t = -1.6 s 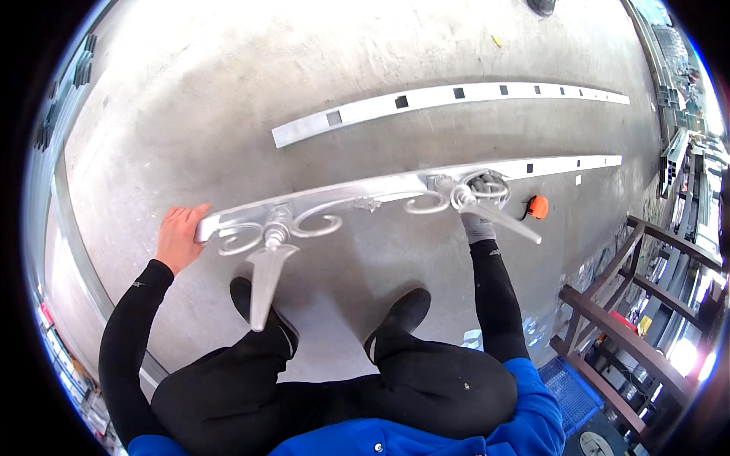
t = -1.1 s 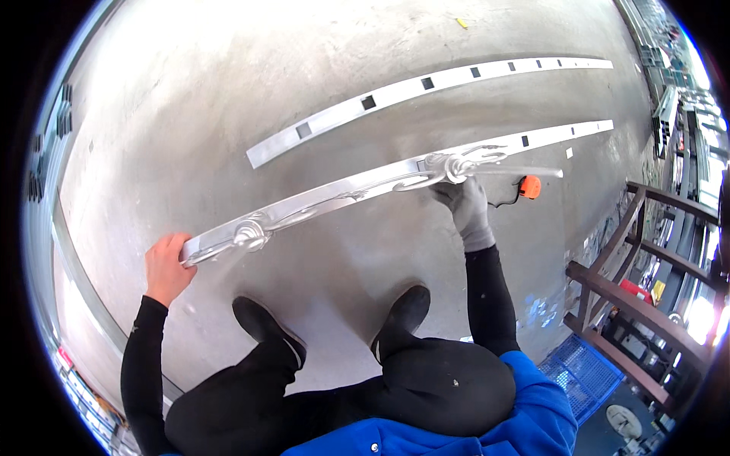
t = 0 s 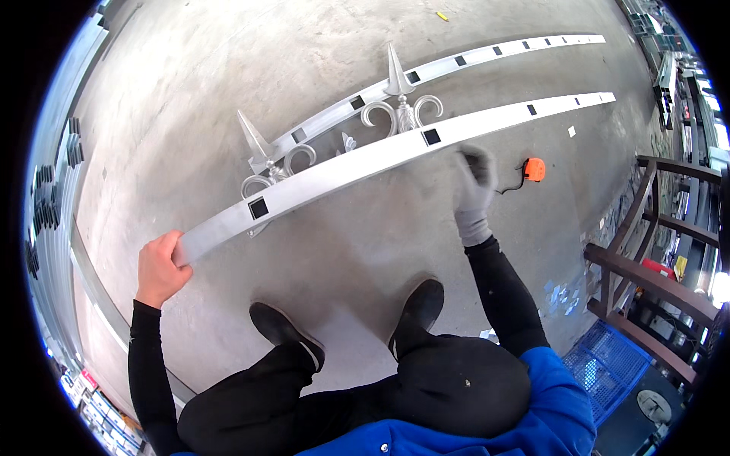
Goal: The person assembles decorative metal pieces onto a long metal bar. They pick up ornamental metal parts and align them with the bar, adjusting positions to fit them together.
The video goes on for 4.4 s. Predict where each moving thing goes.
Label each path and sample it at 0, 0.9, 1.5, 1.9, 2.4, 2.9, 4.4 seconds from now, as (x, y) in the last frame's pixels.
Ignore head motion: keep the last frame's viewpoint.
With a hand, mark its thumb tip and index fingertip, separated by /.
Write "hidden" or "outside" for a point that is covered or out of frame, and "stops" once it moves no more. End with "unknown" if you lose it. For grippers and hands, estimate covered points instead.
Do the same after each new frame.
long silver metal bar: (411, 145) (420, 195) (423, 189) (433, 185) (436, 183) (434, 179) (426, 205)
short square metal tube: (259, 226) (334, 288) (348, 269) (359, 267) (360, 272) (358, 271) (368, 277)
short square metal tube: hidden (436, 202) (446, 192) (462, 187) (461, 188) (464, 183) (471, 191)
left hand: (179, 263)/(180, 241) (253, 294)/(261, 273) (264, 286)/(273, 262) (275, 285)/(287, 261) (285, 286)/(288, 259) (319, 259)/(326, 230) (321, 279)/(331, 244)
right hand: (453, 157)/(460, 145) (424, 217)/(438, 207) (348, 284)/(353, 266) (353, 282)/(359, 277) (354, 273)/(352, 265) (353, 271)/(351, 273) (368, 286)/(364, 283)

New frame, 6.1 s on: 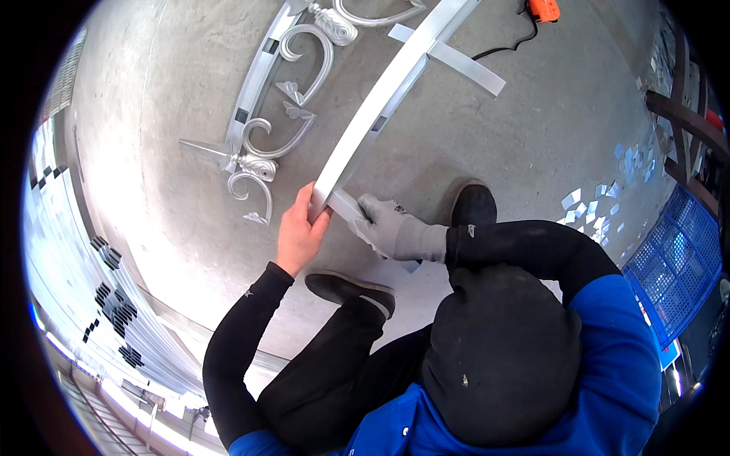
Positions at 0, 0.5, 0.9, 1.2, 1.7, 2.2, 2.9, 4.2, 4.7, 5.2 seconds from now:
long silver metal bar: (411, 59) (416, 58) (423, 65) (431, 72) (415, 91) (424, 81) (426, 83) (429, 70) (421, 61) (422, 62)
silver spear ornament with scrolls: (258, 166) (258, 166) (258, 166) (258, 166) (258, 166) (266, 153) (281, 175) (285, 158) (281, 145) (282, 146)
short square metal tube: (365, 223) (374, 229) (361, 197) (356, 185) (361, 193) (363, 171) (361, 180) (361, 164) (351, 157) (353, 155)
left hand: (328, 209)/(317, 184) (334, 218)/(320, 183) (336, 211)/(322, 191) (346, 216)/(336, 197) (266, 183)/(239, 162) (284, 168)/(265, 134) (298, 186)/(284, 160) (308, 173)/(300, 146) (303, 166)/(302, 137) (310, 163)/(301, 135)
right hand: (353, 224)/(363, 222) (349, 216)/(351, 217) (370, 215)/(379, 200) (375, 204)/(381, 185) (407, 167)/(409, 143) (391, 192)/(389, 169) (383, 208)/(380, 194) (377, 188)/(368, 165) (374, 186)/(364, 161) (376, 183)/(364, 160)

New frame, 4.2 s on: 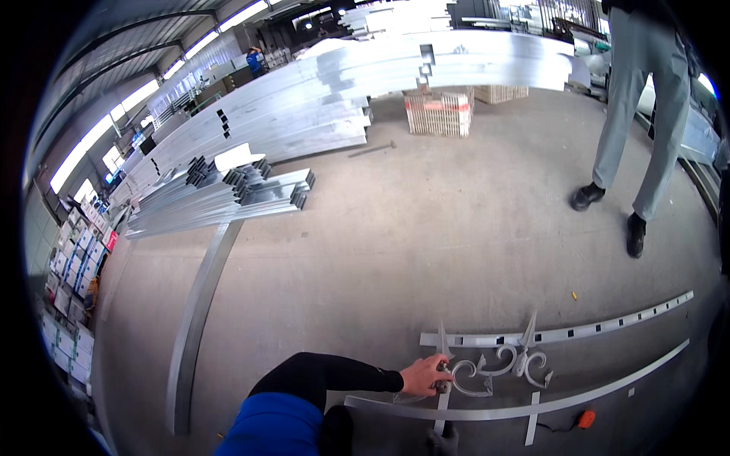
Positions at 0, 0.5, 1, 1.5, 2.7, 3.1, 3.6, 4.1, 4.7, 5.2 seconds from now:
long silver metal bar: (513, 413) (517, 406) (516, 407) (516, 407) (523, 402) stops
left hand: (434, 389)/(451, 379) (437, 385)/(456, 378) (440, 388)/(456, 377) (440, 387)/(459, 379) (425, 370)/(448, 366) (422, 378)/(445, 377) (416, 412)/(461, 379) (427, 406)/(466, 376) stops
right hand: (426, 429)/(436, 418) (428, 427)/(439, 414) (430, 427)/(440, 414) (430, 428)/(439, 418) (422, 421)/(425, 411) (421, 423)/(425, 409) (429, 418)/(430, 413) (427, 428)/(425, 426) (437, 408)/(435, 409) (434, 413)/(429, 415)

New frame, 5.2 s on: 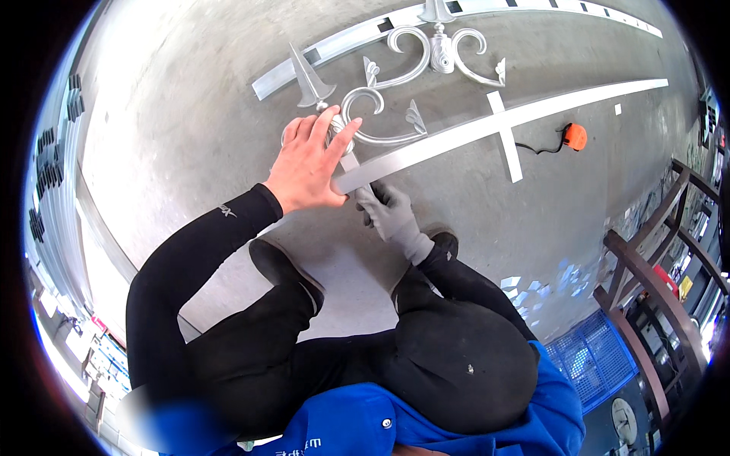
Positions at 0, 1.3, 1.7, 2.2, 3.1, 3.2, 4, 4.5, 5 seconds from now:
long silver metal bar: (479, 129) (474, 120) (477, 120) (477, 119) (454, 138) (452, 137) (401, 137) (401, 137) (394, 136)
silver spear ornament with scrolls: (335, 129) (331, 118) (331, 116) (333, 110) (318, 144) (313, 142) (239, 160) stops
silver spear ornament with scrolls: (441, 51) (441, 51) (441, 51) (441, 51) (441, 51) (441, 51) (441, 51) (460, 44) (394, 61)
short square metal tube: (362, 188) (360, 177) (363, 183) (362, 175) (344, 194) (341, 193) (262, 207) stops
short square metal tube: (505, 137) (505, 137) (505, 137) (505, 137) (474, 147) (470, 145) (377, 157) stops
left hand: (339, 187)/(360, 118) (338, 179)/(356, 116) (342, 183)/(360, 119) (339, 176)/(359, 109) (324, 196)/(340, 139) (320, 196)/(335, 139) (250, 204)/(252, 155) (250, 219)/(235, 160) (254, 203)/(249, 148)
right hand: (359, 190)/(357, 191) (361, 203)/(371, 189) (365, 206)/(366, 201) (367, 202)/(368, 203) (349, 217)/(367, 217) (350, 220)/(365, 219) (416, 147)/(413, 123) (440, 49)/(461, 27) (384, 80)/(393, 35)

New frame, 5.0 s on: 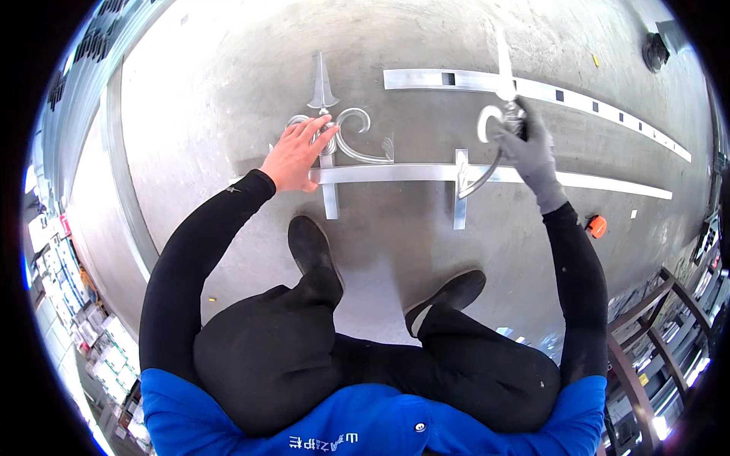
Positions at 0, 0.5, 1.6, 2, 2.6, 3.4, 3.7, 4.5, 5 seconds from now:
silver spear ornament with scrolls: (512, 120) (507, 126) (442, 98) (451, 104) (455, 132) (448, 130) (452, 129) (446, 130) (462, 136)
short square metal tube: (461, 190) (461, 190) (461, 190) (447, 188) (446, 185) (442, 178) (442, 178) (439, 177) (444, 181)
metal rail with square holes: (553, 95) (553, 95) (594, 106) (544, 18) stops
left hand: (312, 180)/(337, 125) (347, 162)/(363, 95) (422, 74)/(424, 82) (428, 82)/(426, 91) (438, 111)/(434, 116) (420, 109)/(433, 109) (423, 113)/(436, 109) (419, 108)/(433, 108) (422, 170)/(458, 119)
right hand: (497, 130)/(514, 97) (494, 117)/(507, 100) (479, 206)/(490, 193) (431, 216)/(458, 197) (439, 208)/(458, 195) (436, 207)/(454, 193) (435, 206)/(453, 193) (435, 202)/(453, 192) (433, 210)/(457, 195)

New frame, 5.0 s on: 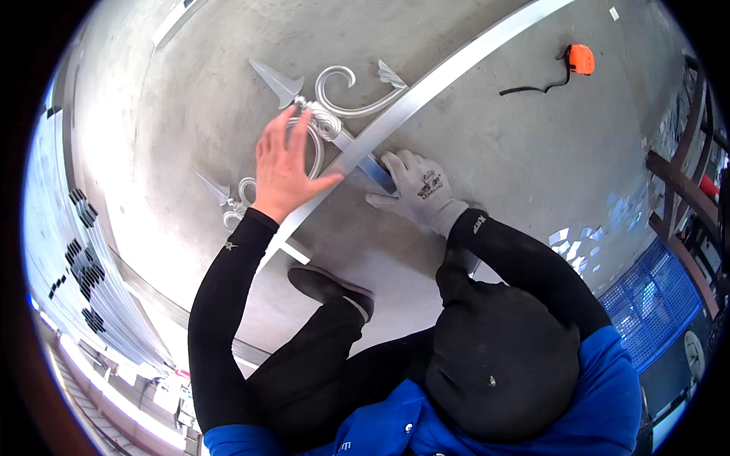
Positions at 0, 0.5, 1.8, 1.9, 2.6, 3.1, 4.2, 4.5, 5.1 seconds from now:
long silver metal bar: (388, 122) (389, 127) (375, 144) (375, 144) (372, 149) (368, 147) (352, 133) (362, 130) (375, 130)
silver spear ornament with scrolls: (242, 214) (242, 214) (242, 214) (242, 214) (251, 214) (248, 216) (226, 196) stops
silver spear ornament with scrolls: (323, 121) (326, 117) (331, 112) (331, 110) (337, 108) (337, 107) (321, 93) (322, 95) (340, 92)
short square metal tube: (287, 249) (287, 249) (287, 249) (287, 249) (288, 244) (289, 244) (264, 232) (265, 231) (272, 227)
short square metal tube: (364, 158) (370, 157) (367, 166) (369, 164) (374, 162) (376, 161) (359, 148) (360, 150) (374, 144)
left hand: (332, 172)/(308, 108) (348, 167)/(340, 108) (281, 255)/(237, 217) (283, 254)/(239, 218) (285, 241)/(255, 218) (301, 256)/(263, 224) (258, 223)/(239, 192) (260, 227)/(241, 195) (261, 232)/(244, 198)
right hand: (374, 194)/(387, 160) (382, 191)/(392, 162) (385, 152)/(329, 112) (385, 152)/(329, 114) (379, 154)/(330, 106) (378, 150)/(329, 103) (361, 137)/(311, 85) (365, 146)/(325, 83) (382, 174)/(399, 160)

